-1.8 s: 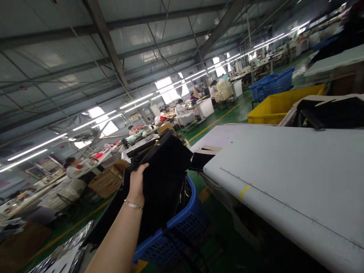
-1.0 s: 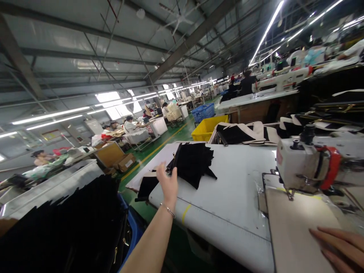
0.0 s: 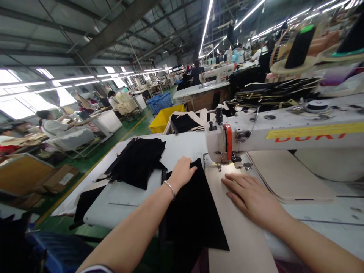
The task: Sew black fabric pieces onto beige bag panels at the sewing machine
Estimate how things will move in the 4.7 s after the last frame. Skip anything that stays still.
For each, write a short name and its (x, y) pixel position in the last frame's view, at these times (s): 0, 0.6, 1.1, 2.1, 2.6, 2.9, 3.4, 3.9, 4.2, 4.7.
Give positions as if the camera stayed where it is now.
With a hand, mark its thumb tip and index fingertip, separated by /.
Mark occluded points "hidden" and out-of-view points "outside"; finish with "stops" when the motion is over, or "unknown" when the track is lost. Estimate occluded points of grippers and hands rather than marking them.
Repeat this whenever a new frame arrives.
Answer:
black fabric piece with zipper: (193, 212) (207, 220) (206, 219) (206, 219) (205, 215) (206, 205) (202, 184) (200, 169) (199, 162) (198, 152)
beige bag panel: (236, 224) (243, 223) (244, 222) (242, 219) (245, 219) (242, 208) (234, 188) (232, 177) (231, 173) (230, 168)
left hand: (197, 168)/(194, 166) (216, 173)/(216, 173) (220, 181)/(222, 178) outside/(237, 269) (228, 225)/(235, 204) (224, 205)/(230, 191) (221, 229)/(229, 224) (219, 204)/(227, 203) (218, 192)/(224, 190) (216, 175)/(221, 175)
right hand: (231, 194)/(223, 181) (230, 195)/(225, 180) (229, 198)/(224, 179) outside/(239, 244) unknown

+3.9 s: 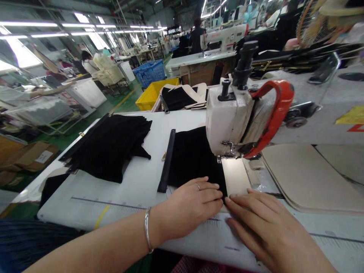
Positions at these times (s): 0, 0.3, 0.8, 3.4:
black fabric piece with zipper: (192, 161) (192, 151) (191, 137) hidden
beige bag panel: (235, 174) (234, 168) (232, 161) hidden
left hand: (216, 211)/(225, 207) (215, 193)/(223, 189) (213, 168)/(219, 168) (96, 152)/(96, 138)
right hand: (237, 222)/(227, 205) (233, 204)/(225, 188) (228, 185)/(223, 170) (231, 186)/(224, 172)

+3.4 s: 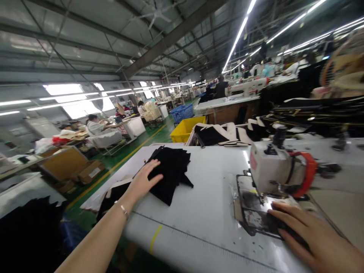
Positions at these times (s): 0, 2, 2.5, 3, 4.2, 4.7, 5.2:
black fabric piece with zipper: (164, 178) (207, 198) (207, 198) (211, 199) (245, 268) (247, 268) outside
beige bag panel: (341, 212) outside outside outside outside outside outside
left hand: (157, 175)/(157, 164) (285, 258)/(291, 238) (265, 227)/(274, 216) (252, 208)/(263, 205) (254, 203)/(253, 203) (263, 216)/(265, 212) (260, 217)/(266, 212)

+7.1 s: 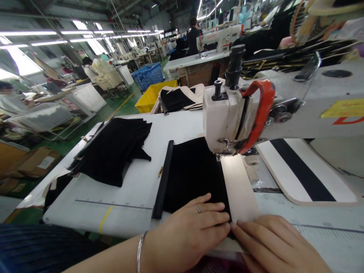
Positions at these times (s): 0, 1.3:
black fabric piece with zipper: (192, 178) (188, 135)
beige bag panel: (239, 190) (232, 160)
left hand: (221, 242)/(235, 232) (213, 169)/(219, 168)
right hand: (250, 245)/(235, 231) (228, 180)/(223, 167)

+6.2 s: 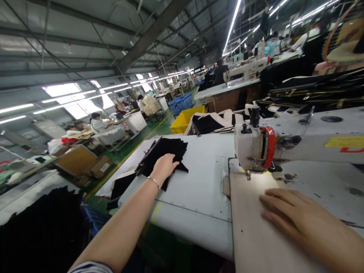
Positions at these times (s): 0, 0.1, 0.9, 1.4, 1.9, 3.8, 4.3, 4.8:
black fabric piece with zipper: (165, 164) (165, 165) (217, 227) (228, 236) (234, 236) (230, 218) (227, 190) (226, 175)
beige bag panel with black stripe on one side: (264, 227) (264, 227) (276, 245) (285, 251) (289, 251) (281, 232) (273, 205) (269, 192)
left hand: (176, 160)/(174, 156) (174, 159)/(172, 155) (228, 179)/(221, 171) (247, 185)/(245, 186) (245, 178)/(243, 179) (259, 234)/(267, 218) (260, 249)/(269, 240) (253, 223)/(263, 221)
right hand: (270, 217)/(263, 201) (262, 210)/(255, 194) (263, 203)/(253, 189) (262, 204)/(254, 187) (260, 205)/(254, 185) unknown

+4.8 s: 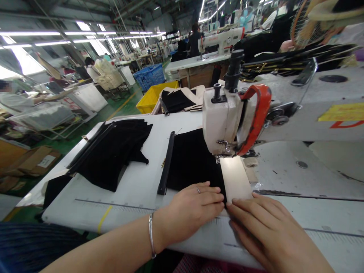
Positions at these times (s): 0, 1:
black fabric piece with zipper: (192, 163) (188, 136)
beige bag panel with black stripe on one side: (235, 177) (233, 162)
left hand: (218, 215)/(228, 209) (213, 168)/(219, 165)
right hand: (238, 224)/(228, 210) (228, 183)/(222, 166)

